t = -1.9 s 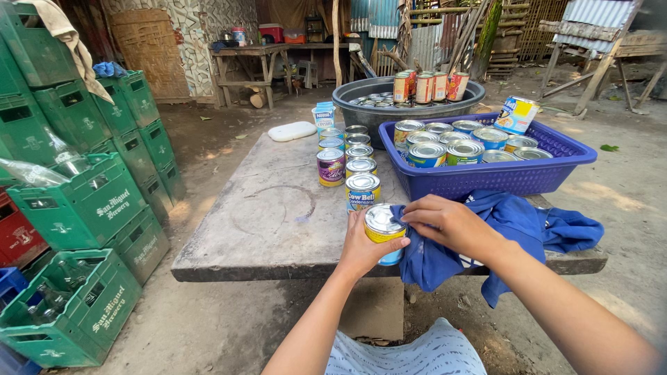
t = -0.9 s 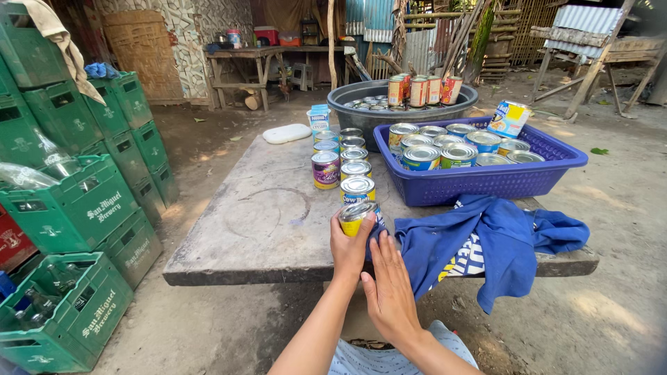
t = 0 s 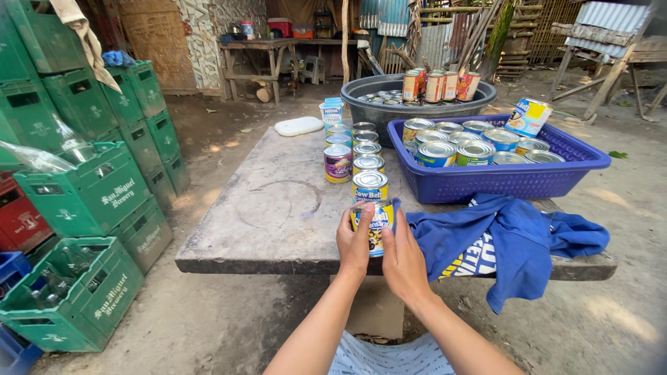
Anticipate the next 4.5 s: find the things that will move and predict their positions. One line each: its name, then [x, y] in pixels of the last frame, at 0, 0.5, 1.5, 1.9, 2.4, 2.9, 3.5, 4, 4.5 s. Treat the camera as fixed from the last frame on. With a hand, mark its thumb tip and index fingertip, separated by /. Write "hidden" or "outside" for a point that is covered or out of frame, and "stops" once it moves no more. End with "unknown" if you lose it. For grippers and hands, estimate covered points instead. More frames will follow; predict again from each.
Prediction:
right hand: [386, 229]/[400, 207] [370, 240]/[393, 206] [354, 257]/[375, 216] [402, 223]/[397, 231] [403, 210]/[397, 211] [367, 229]/[385, 192] [358, 242]/[376, 206] [373, 226]/[392, 198] [404, 249]/[408, 235]

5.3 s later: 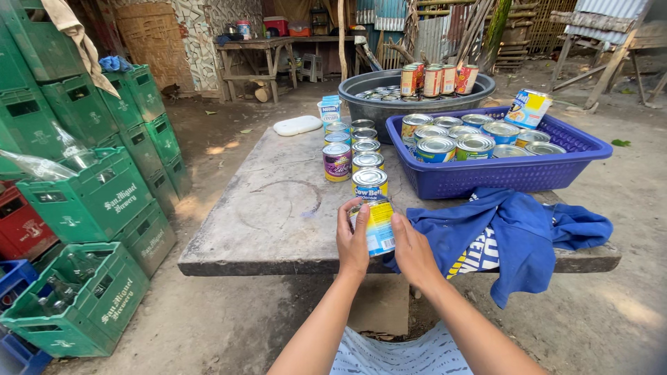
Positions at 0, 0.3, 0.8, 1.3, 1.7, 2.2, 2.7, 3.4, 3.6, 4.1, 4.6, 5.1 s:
yellow and blue milk can: [376, 228] [369, 224] [392, 229] [374, 230] [375, 227] [380, 229] [377, 228] [378, 224] [381, 214] [399, 222] [400, 224] [391, 222]
left hand: [363, 208]/[363, 203] [358, 207]/[359, 202] [364, 214]/[367, 201] [376, 208]/[366, 199] [377, 205]/[361, 200] [376, 207]/[361, 201] [373, 209]/[360, 203] [361, 204]/[355, 197] [359, 191]/[357, 193] [391, 207]/[393, 219] [399, 243]/[409, 197] [404, 222]/[387, 198]
right hand: [396, 216]/[388, 215] [371, 254]/[383, 217] [377, 247]/[395, 211] [379, 250]/[386, 203] [382, 253]/[404, 219] [402, 236]/[398, 224] [396, 216]/[392, 210] [401, 223]/[394, 224] [417, 234]/[411, 214] [433, 227]/[435, 225] [425, 211]/[431, 206] [412, 220]/[411, 202]

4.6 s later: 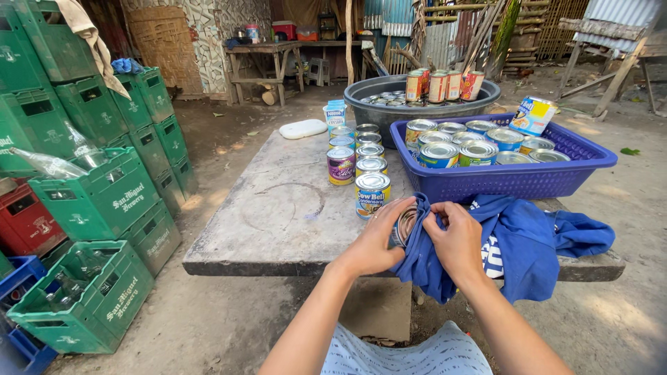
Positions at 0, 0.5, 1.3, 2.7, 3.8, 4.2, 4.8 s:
left hand: [400, 245]/[410, 199] [405, 225]/[389, 200] [408, 235]/[386, 199] [408, 236]/[385, 201] [406, 233]/[377, 200] stops
right hand: [426, 214]/[432, 209] [413, 222]/[413, 205] [407, 253]/[400, 237] [408, 253]/[388, 232] [409, 243]/[391, 220] [411, 235]/[393, 215] [411, 247]/[402, 221]

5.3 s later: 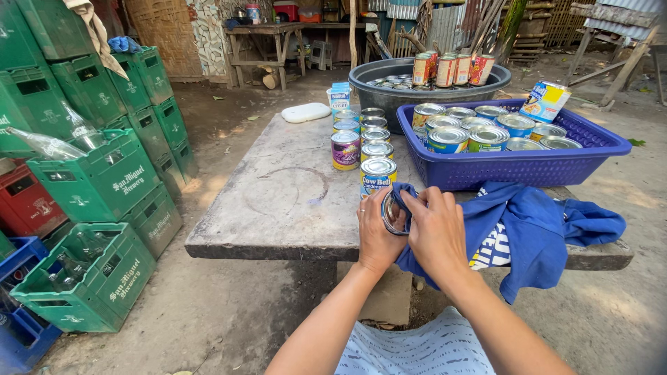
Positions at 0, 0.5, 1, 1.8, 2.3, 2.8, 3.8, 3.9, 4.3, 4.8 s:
blue printed T-shirt: [513, 230] [502, 229] [495, 226] [478, 234] [492, 229] [501, 225] [510, 228] [508, 229] [519, 226] [517, 227]
left hand: [408, 211]/[389, 185] [391, 212]/[377, 184] [404, 214]/[382, 185] [398, 212]/[395, 182] [396, 213]/[402, 183] [404, 216]/[394, 184] [409, 232]/[399, 188] [406, 234]/[396, 190] [408, 234]/[393, 189] [413, 243]/[404, 195]
right hand: [415, 215]/[404, 192] [419, 215]/[409, 204] [414, 193]/[418, 184] [416, 190]/[420, 179] [423, 193]/[427, 179] [420, 192]/[426, 181] [421, 201]/[427, 190] [427, 202]/[435, 191] [465, 196]/[463, 193] [426, 218]/[432, 208]

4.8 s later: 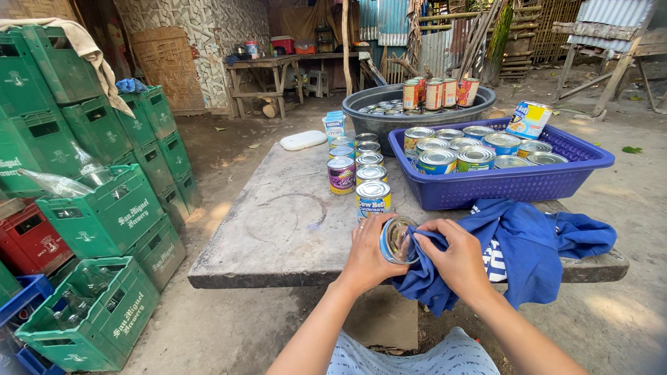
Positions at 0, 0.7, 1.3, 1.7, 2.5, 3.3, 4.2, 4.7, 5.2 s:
yellow and blue milk can: [394, 241] [403, 247] [405, 245] [400, 256] [395, 244] [398, 242] [392, 248] [397, 248] [405, 247]
left hand: [407, 264]/[396, 217] [410, 266]/[406, 220] [411, 264]/[408, 220] [403, 280]/[402, 227] [404, 273]/[400, 221] [405, 273]/[396, 219] [407, 272]/[396, 219] [407, 268]/[399, 223] [410, 265]/[404, 220]

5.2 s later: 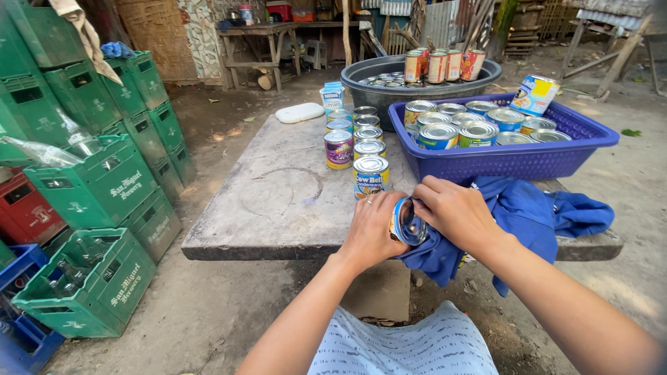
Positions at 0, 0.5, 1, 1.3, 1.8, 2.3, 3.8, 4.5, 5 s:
yellow and blue milk can: [403, 221] [390, 226] [394, 224] [392, 223] [390, 224] [392, 221] [381, 218] [393, 214] [389, 207]
left hand: [407, 239]/[403, 194] [395, 255]/[393, 195] [402, 244]/[395, 198] [404, 245]/[394, 199] [401, 246]/[391, 199] [403, 249]/[398, 198] [396, 229]/[373, 192] [399, 234]/[387, 188] [389, 218]/[387, 182]
right hand: [415, 209]/[422, 200] [413, 214]/[426, 206] [414, 216]/[420, 220] [413, 205]/[422, 198] [411, 209]/[421, 201] [411, 211]/[420, 205] [403, 242]/[403, 214] [414, 244]/[406, 213] [399, 213]/[404, 205]

